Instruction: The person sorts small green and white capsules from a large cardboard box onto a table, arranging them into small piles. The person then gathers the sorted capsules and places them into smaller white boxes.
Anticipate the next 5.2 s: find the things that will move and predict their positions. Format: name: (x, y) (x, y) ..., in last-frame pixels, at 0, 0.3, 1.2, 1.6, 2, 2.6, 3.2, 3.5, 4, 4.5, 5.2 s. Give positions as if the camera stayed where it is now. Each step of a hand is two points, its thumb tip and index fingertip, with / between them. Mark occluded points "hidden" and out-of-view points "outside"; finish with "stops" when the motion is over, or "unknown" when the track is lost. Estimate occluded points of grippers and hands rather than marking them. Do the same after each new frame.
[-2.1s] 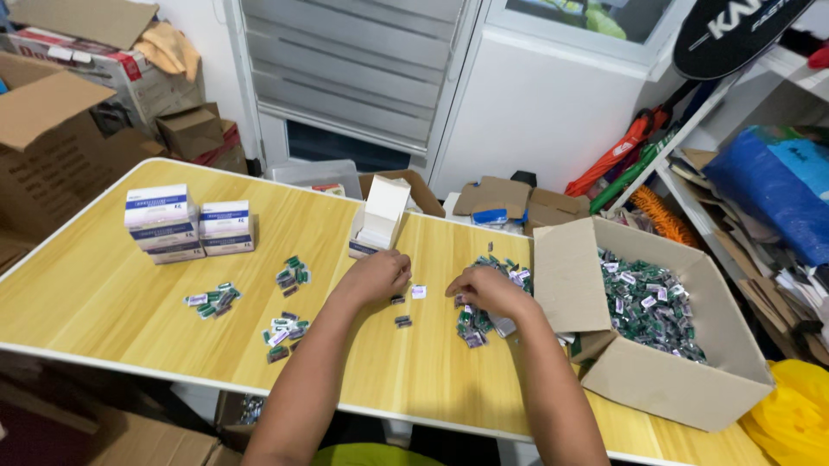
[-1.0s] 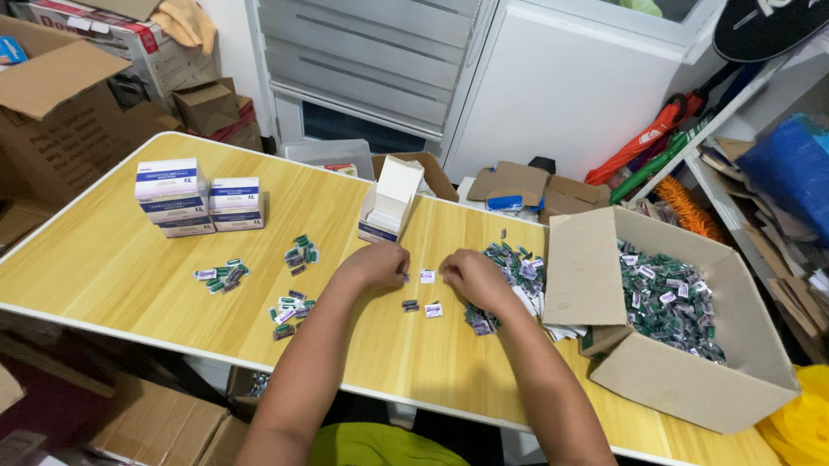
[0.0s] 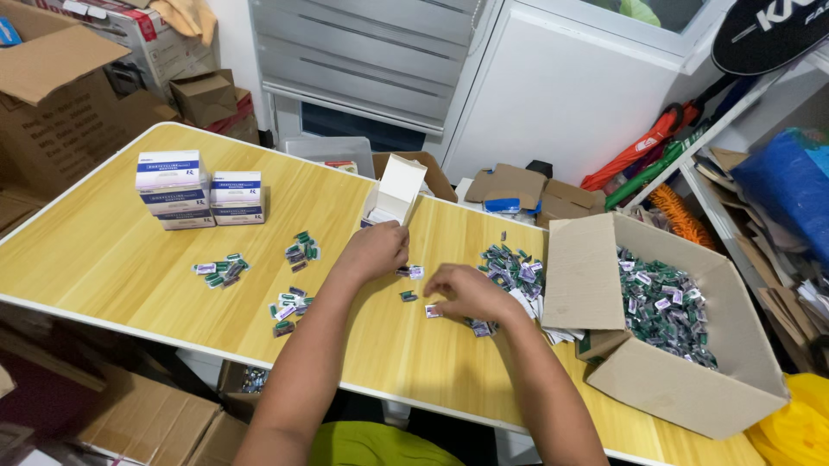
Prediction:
green capsule in blister: (431, 311) (428, 289) (431, 294) (431, 294) (431, 294) (431, 294) (431, 294) (431, 294) (431, 294) hidden hidden
green capsule in blister: hidden hidden (474, 277) (464, 276) (459, 275) (450, 275) (441, 267) (440, 267) (438, 267) hidden hidden
left hand: (401, 249)/(398, 247) (399, 273)/(400, 264) (420, 264)/(413, 256) (421, 262)/(412, 255) (420, 263)/(411, 255) (405, 273)/(395, 264) (401, 284)/(394, 274) (390, 277)/(390, 265) (391, 279)/(392, 255) (393, 274)/(392, 256) (414, 309)/(413, 262)
right hand: (436, 316)/(431, 297) (430, 292)/(428, 280) (474, 280)/(477, 277) (475, 268)/(474, 265) (465, 269)/(463, 267) (449, 281)/(454, 272) (450, 260)/(447, 257) (436, 272)/(432, 271) (459, 263)/(450, 264) (442, 290)/(421, 295) (442, 276)/(431, 270)

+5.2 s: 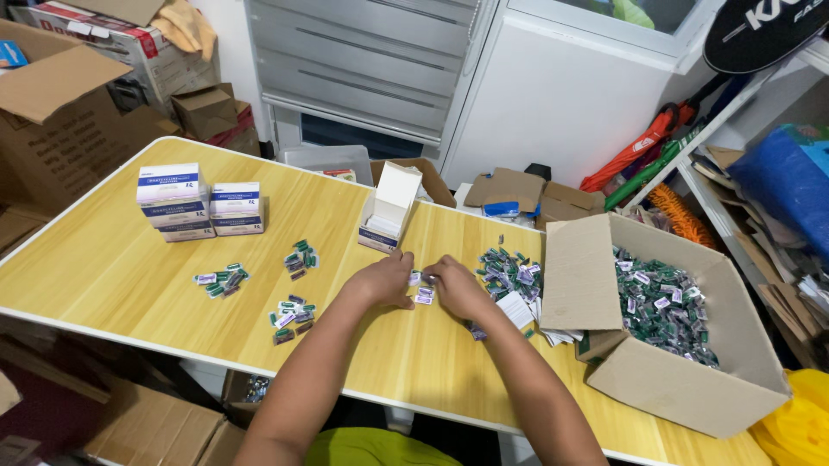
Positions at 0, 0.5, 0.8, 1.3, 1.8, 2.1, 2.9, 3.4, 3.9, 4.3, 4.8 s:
small bunch of green capsules: (421, 287) (421, 297) hidden hidden hidden hidden (386, 268) stops
left hand: (410, 312)/(408, 266) (435, 317)/(424, 267) (452, 315)/(425, 273) (422, 272)/(412, 263) (424, 276)/(391, 258) (431, 265)/(413, 254) (443, 293)/(449, 278) (443, 295)/(441, 293) (442, 324)/(437, 310) (441, 289)/(434, 287) (439, 282)/(436, 276)
right hand: (436, 279)/(426, 274) (442, 272)/(435, 263) (447, 271)/(441, 263) (492, 255)/(490, 248) (484, 264)/(482, 259) (470, 273)/(467, 270) (470, 280)/(470, 273) (494, 253)/(494, 250) (462, 271)/(461, 265) stops

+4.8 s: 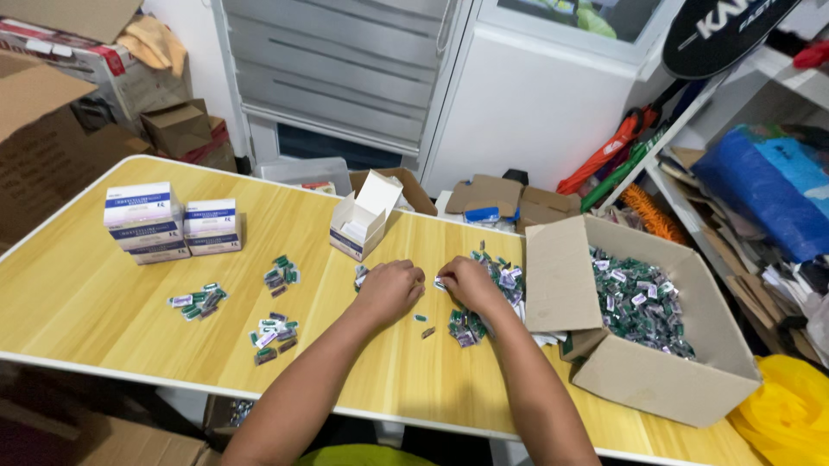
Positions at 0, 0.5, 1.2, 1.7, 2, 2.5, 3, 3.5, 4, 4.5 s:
left hand: (421, 290)/(418, 284) (417, 287)/(418, 280) (429, 289)/(434, 281) (432, 286)/(430, 282) (437, 289)/(435, 285) (419, 283)/(426, 281) (429, 284)/(427, 280) (417, 276)/(415, 273) stops
right hand: (443, 279)/(442, 275) (471, 266)/(469, 260) (459, 295)/(455, 282) (445, 274)/(447, 269) (448, 275)/(449, 269) (468, 278)/(464, 266) (447, 276)/(442, 265) (450, 277)/(448, 266) (456, 300)/(452, 292) (465, 310)/(461, 306)

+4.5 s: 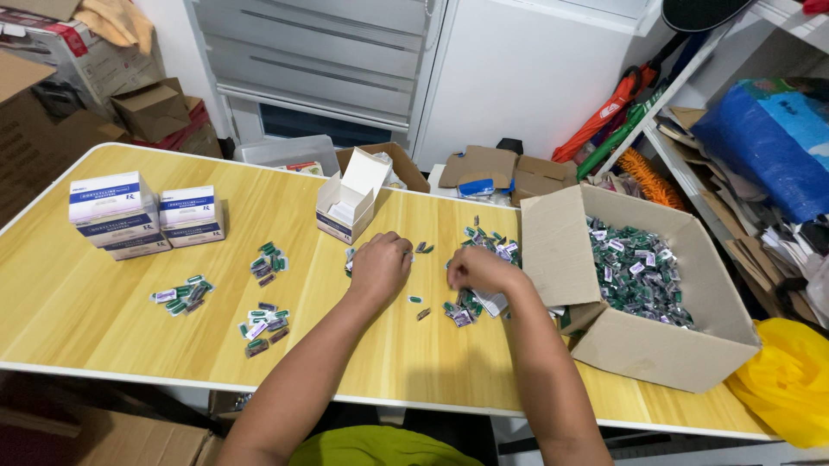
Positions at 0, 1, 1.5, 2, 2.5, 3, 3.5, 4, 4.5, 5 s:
left hand: (409, 255)/(407, 253) (422, 322)/(418, 297) (390, 326)/(392, 303) (388, 241)/(380, 239) (387, 239)/(380, 237) (385, 238)/(377, 236) (387, 240)/(378, 237) (387, 242)/(379, 240) (405, 310)/(415, 249) (399, 323)/(396, 283)
right hand: (460, 289)/(455, 285) (445, 267)/(440, 249) (444, 269)/(441, 258) (417, 256)/(410, 247) (438, 239)/(432, 233) (450, 275)/(444, 276) (454, 299)/(443, 278) (467, 315)/(464, 311) (444, 275)/(442, 265) (411, 296)/(407, 283)

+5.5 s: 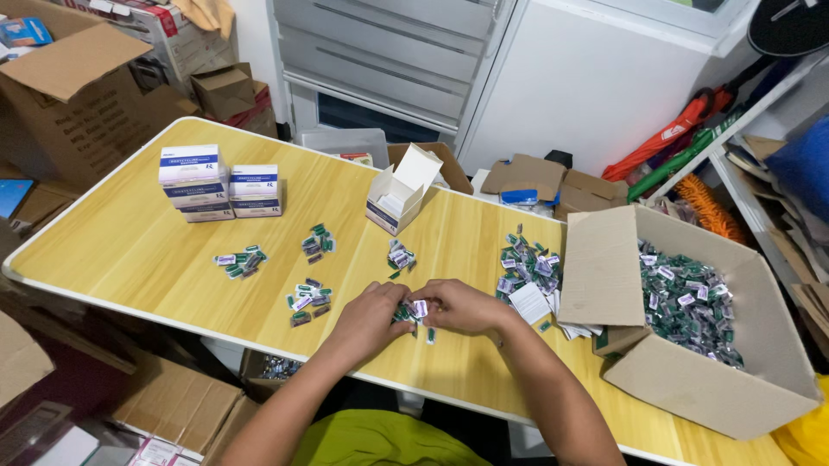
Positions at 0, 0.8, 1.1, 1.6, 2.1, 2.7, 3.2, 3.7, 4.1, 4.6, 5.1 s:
small bunch of green capsules: (400, 256) (400, 256) (400, 256) (400, 256) (398, 259) (395, 263) (388, 282) (394, 268) (438, 222) (402, 157) hidden
small bunch of green capsules: (412, 312) (400, 321) (400, 321) (400, 321) (400, 321) (391, 304) hidden hidden hidden hidden hidden
handful of green and white capsules: (241, 261) (241, 261) (241, 261) (241, 261) (252, 268) (321, 285) (341, 264) (339, 261) (324, 246) (310, 232) (329, 197)
left hand: (409, 331)/(404, 301) (341, 304)/(336, 290) (281, 282)/(277, 269) (237, 276)/(235, 267) (240, 249)/(232, 229) (343, 325)/(317, 237) (357, 290)/(359, 247) (348, 268)/(342, 263) (332, 244)/(326, 243) (324, 227)/(320, 230) (346, 189)/(344, 196)
right hand: (428, 323)/(410, 301) (449, 297)/(439, 300) (401, 307)/(374, 295) (351, 259)/(340, 253) (367, 271)/(354, 243) (373, 330)/(398, 247) (364, 286)/(375, 253) (384, 269)/(392, 267) (418, 225)/(421, 224) (380, 159)/(387, 162) (391, 157)/(400, 165)

